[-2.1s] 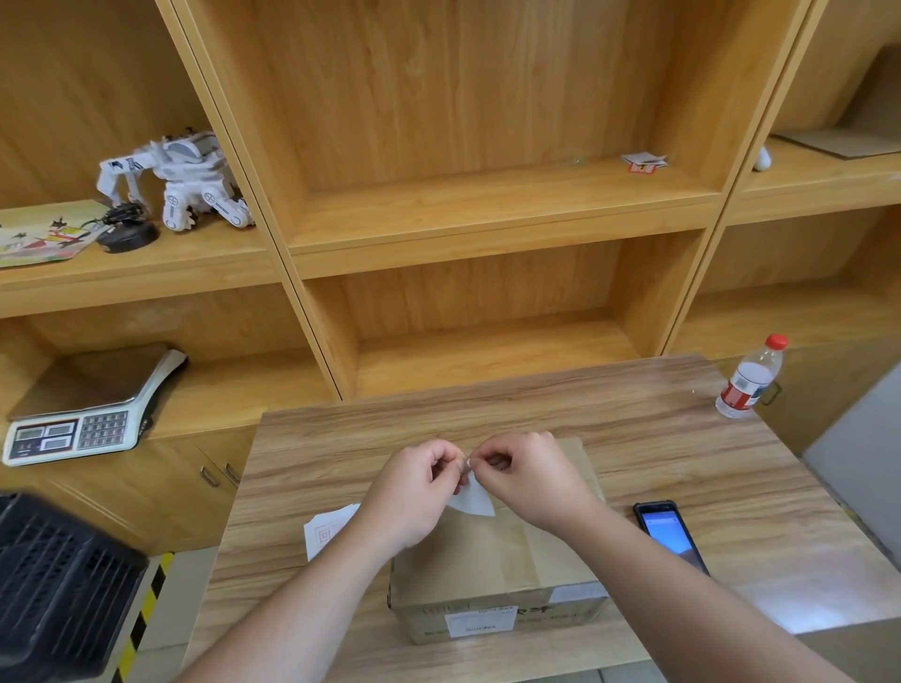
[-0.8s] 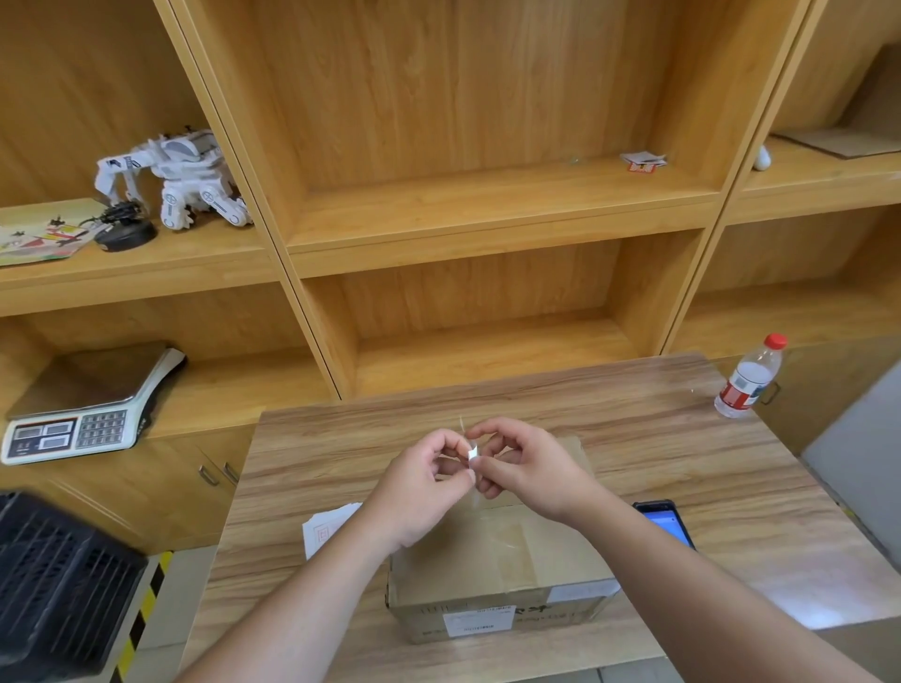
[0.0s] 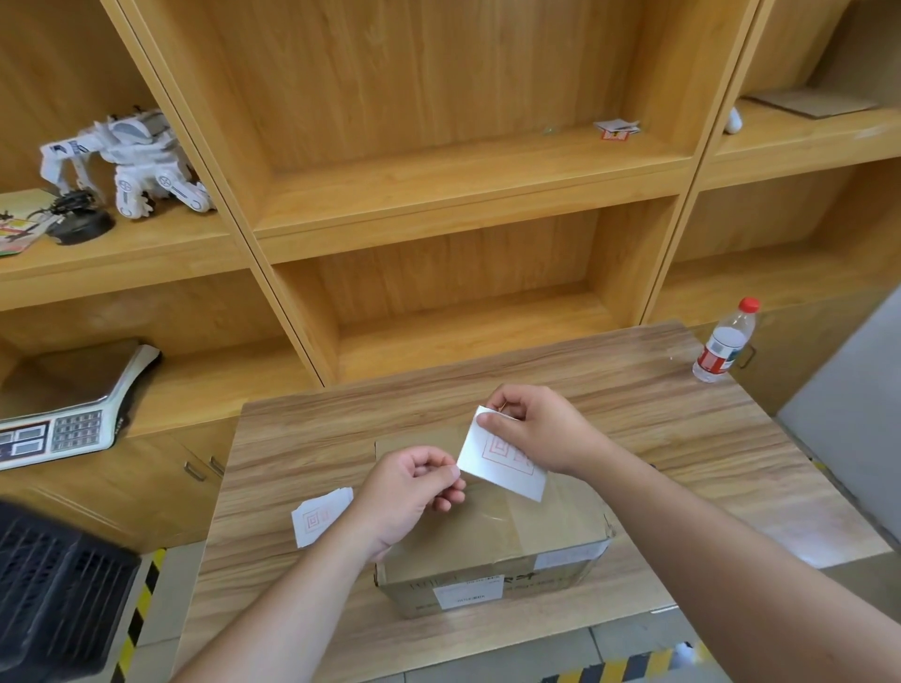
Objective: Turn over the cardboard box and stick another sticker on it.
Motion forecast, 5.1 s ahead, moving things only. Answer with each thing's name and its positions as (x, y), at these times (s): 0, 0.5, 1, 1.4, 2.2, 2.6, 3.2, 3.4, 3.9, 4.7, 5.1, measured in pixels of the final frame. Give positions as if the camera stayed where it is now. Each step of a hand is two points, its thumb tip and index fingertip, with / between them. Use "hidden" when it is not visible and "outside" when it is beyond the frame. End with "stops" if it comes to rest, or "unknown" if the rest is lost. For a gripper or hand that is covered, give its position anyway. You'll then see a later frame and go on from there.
white sticker with red stamp: (503, 456) (491, 470) (458, 478) (457, 482) (425, 429) (424, 427) (427, 450) (420, 451) (398, 436) (418, 435) (413, 450)
white sticker backing paper: hidden hidden hidden hidden (370, 466) (302, 553) (320, 567) (323, 569) hidden hidden hidden
left hand: (452, 475)/(457, 477) (456, 475)/(464, 477) (446, 455)/(456, 459) (446, 460)/(456, 465) (321, 503)/(329, 503) (289, 569)/(291, 579) (306, 582)/(317, 593) (305, 576)/(302, 587) (375, 487)/(371, 453) (394, 439)/(392, 439) (379, 449)/(387, 454)
right hand: (480, 414)/(489, 423) (466, 434)/(464, 415) (456, 454)/(454, 460) (462, 451)/(454, 465) (467, 412)/(455, 423) (451, 416)/(437, 424) (454, 440)/(442, 444) (449, 440)/(435, 445) (431, 427)/(418, 431) (440, 417)/(437, 428) (444, 436)/(446, 443)

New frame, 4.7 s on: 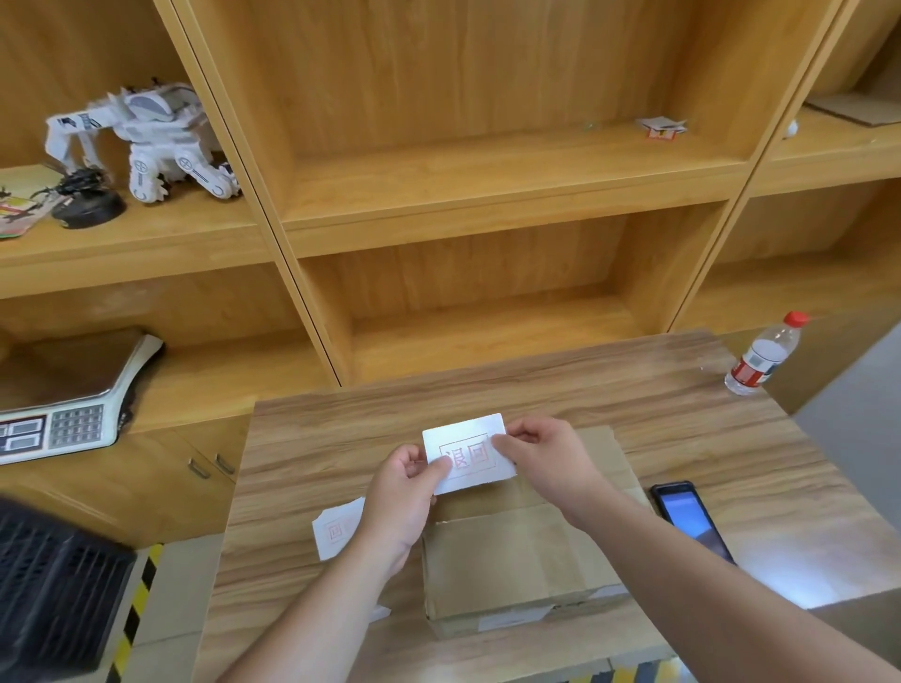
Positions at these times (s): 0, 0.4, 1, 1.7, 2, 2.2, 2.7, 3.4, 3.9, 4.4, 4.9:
brown cardboard box with shipping label: (532, 538) (532, 538) (532, 538) (532, 538) (532, 538) (532, 538) (532, 538) (532, 538) (536, 525) (532, 524) (531, 512)
white sticker with red stamp: (469, 453) (458, 467) (453, 470) (447, 478) (452, 476) (450, 475) (452, 473) (452, 473) (453, 475) (451, 465) (453, 439)
left hand: (445, 459)/(442, 458) (424, 467)/(433, 472) (416, 476)/(418, 477) (422, 477)/(438, 454) (423, 484)/(426, 467) (417, 485)/(423, 467) (407, 493)/(420, 455) (439, 481)/(416, 443) (475, 572)/(423, 486) (449, 542)/(419, 496) (472, 577)/(443, 477)
right hand: (498, 437)/(496, 450) (494, 454)/(496, 462) (489, 455)/(489, 463) (474, 486)/(462, 468) (483, 486)/(488, 469) (491, 492)/(488, 468) (495, 483)/(468, 459) (506, 478)/(500, 440) (613, 461)/(618, 430) (613, 450)/(618, 429) (612, 449)/(611, 423)

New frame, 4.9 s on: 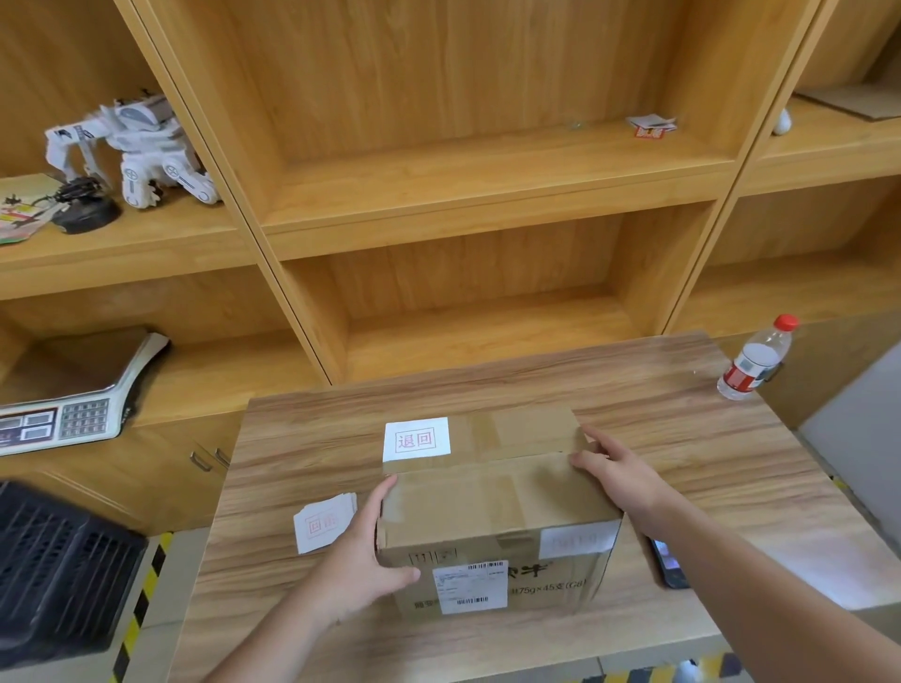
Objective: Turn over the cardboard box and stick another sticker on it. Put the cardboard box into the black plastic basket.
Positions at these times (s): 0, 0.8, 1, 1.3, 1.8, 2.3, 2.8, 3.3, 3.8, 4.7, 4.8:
brown cardboard box with shipping label: (496, 514) (492, 544) (493, 522) (488, 508) (487, 504) (479, 505) (480, 503) (470, 503) (373, 497) outside outside
left hand: (421, 575)/(400, 477) (398, 461)/(385, 469) (404, 471)/(395, 468) (413, 479)/(399, 457) (412, 487)/(384, 446) (406, 529)/(402, 485) (415, 512)/(406, 469) (403, 512)/(394, 469) (292, 528)/(283, 482) outside outside
right hand: (568, 454)/(576, 427) (552, 434)/(573, 435) (546, 432)/(556, 431) (548, 451)/(550, 434) (548, 453)/(559, 422) (559, 505)/(550, 469) (554, 492)/(546, 458) (545, 491)/(541, 457) (447, 484)/(447, 442) (211, 611)/(198, 554) (156, 659)/(141, 599)

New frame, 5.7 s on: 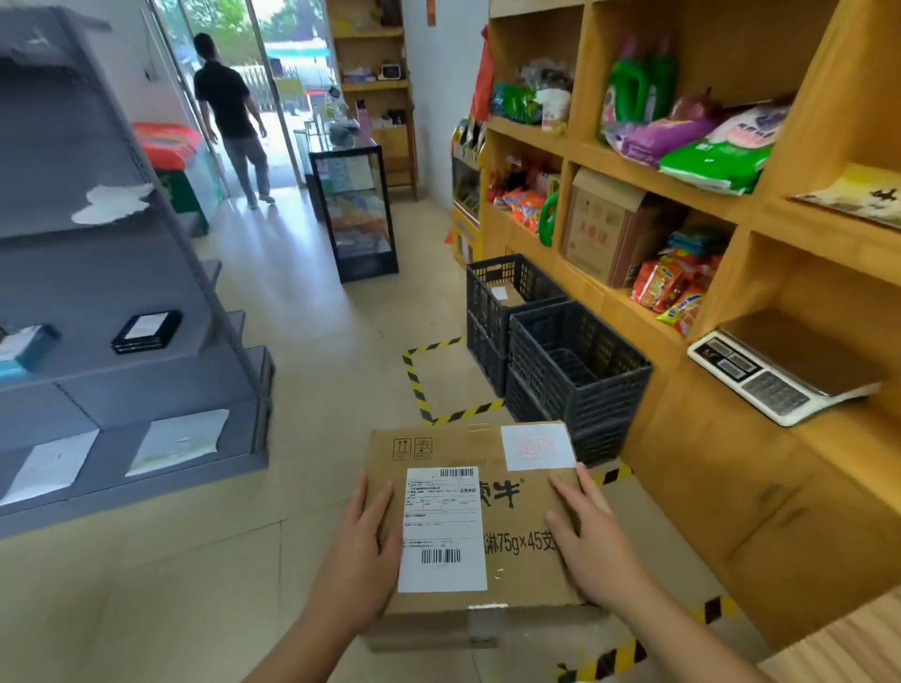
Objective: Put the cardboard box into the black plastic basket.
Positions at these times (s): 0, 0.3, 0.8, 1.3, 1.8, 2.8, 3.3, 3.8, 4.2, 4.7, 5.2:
brown cardboard box with shipping label: (479, 528) (425, 445) (374, 356) (357, 308) (398, 270) (514, 244) (561, 268) (570, 307) (570, 331) (569, 345) (571, 337)
left hand: (402, 514)/(387, 474) (361, 436)/(345, 409) (321, 363)/(309, 345) (313, 301)/(306, 289) (364, 263)/(358, 254) (495, 229)/(503, 224) (542, 254)/(551, 248) (555, 293)/(564, 288) (557, 316)/(565, 313) unknown
right hand: (547, 511)/(552, 469) (479, 416)/(484, 388) (414, 337)/(416, 319) (390, 292)/(397, 280) (426, 256)/(433, 248) (535, 251)/(553, 249) (579, 277)/(599, 276) (585, 319)/(604, 320) (583, 343)/(601, 345) (581, 355)/(597, 357) (584, 350)/(600, 354)

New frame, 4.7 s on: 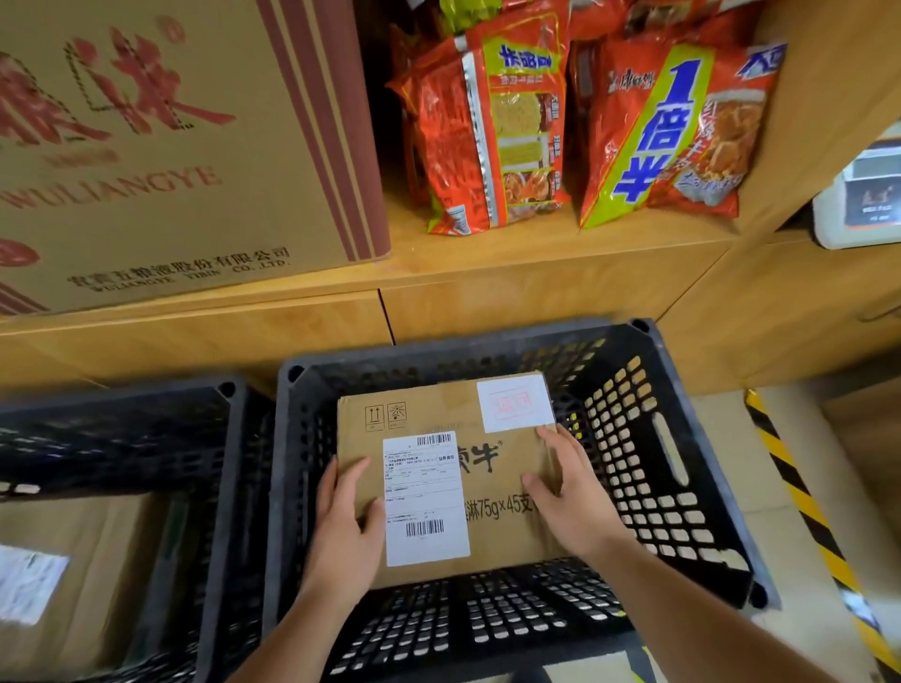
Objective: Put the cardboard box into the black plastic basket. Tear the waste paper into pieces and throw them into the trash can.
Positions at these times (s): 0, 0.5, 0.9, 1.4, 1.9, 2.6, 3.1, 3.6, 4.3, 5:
right hand: (528, 474)/(539, 426) (546, 471)/(559, 423) (701, 486)/(707, 406) unknown

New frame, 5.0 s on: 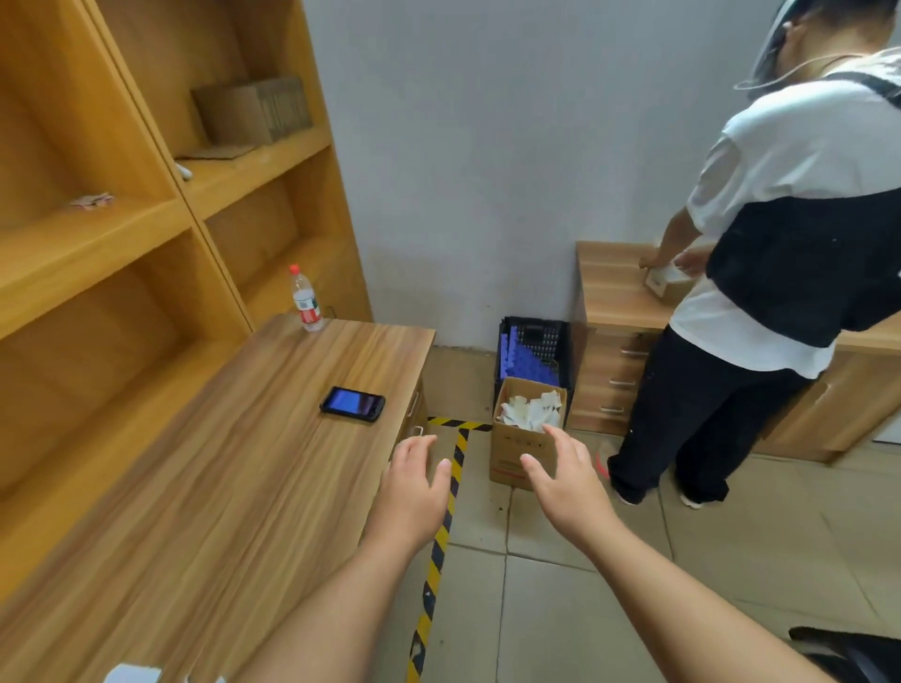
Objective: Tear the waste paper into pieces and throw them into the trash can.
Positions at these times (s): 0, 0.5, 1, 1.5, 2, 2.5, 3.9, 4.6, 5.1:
white sticker backing paper: outside outside outside outside outside (226, 682) outside outside outside
left hand: (444, 455)/(434, 431) (355, 383)/(342, 373) (230, 483)/(209, 482) outside outside outside outside outside outside
right hand: (527, 452)/(549, 421) (410, 351)/(420, 329) (293, 413)/(291, 391) (220, 531)/(213, 509) (220, 624)/(207, 609) (211, 651)/(193, 651) outside outside outside

